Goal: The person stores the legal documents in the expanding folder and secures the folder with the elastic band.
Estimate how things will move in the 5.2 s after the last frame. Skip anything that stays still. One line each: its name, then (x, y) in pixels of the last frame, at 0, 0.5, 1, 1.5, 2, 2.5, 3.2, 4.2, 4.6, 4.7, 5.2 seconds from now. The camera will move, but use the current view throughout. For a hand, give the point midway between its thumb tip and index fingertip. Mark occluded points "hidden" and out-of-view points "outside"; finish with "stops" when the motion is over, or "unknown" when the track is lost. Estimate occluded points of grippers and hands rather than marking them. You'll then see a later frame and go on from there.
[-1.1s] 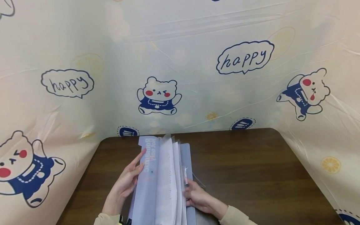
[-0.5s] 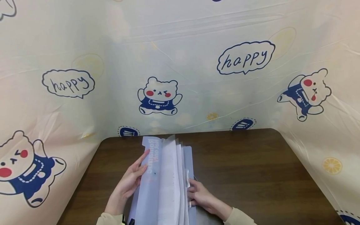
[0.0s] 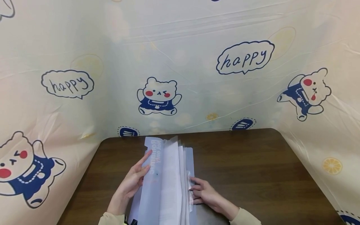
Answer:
left hand: (145, 159) (157, 163) (169, 165) (176, 167) (180, 171) (180, 184) (167, 189) (149, 192) stops
right hand: (186, 187) (186, 192) (189, 188) (201, 181) (196, 187) (194, 187) (191, 186) (187, 182) (186, 179) stops

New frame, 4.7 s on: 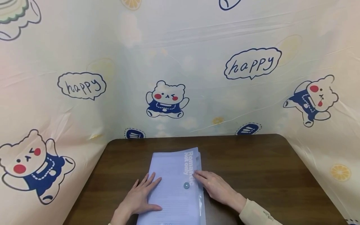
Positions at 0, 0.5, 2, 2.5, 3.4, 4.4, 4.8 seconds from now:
right hand: (192, 181) (191, 181) (187, 184) (184, 186) (180, 185) stops

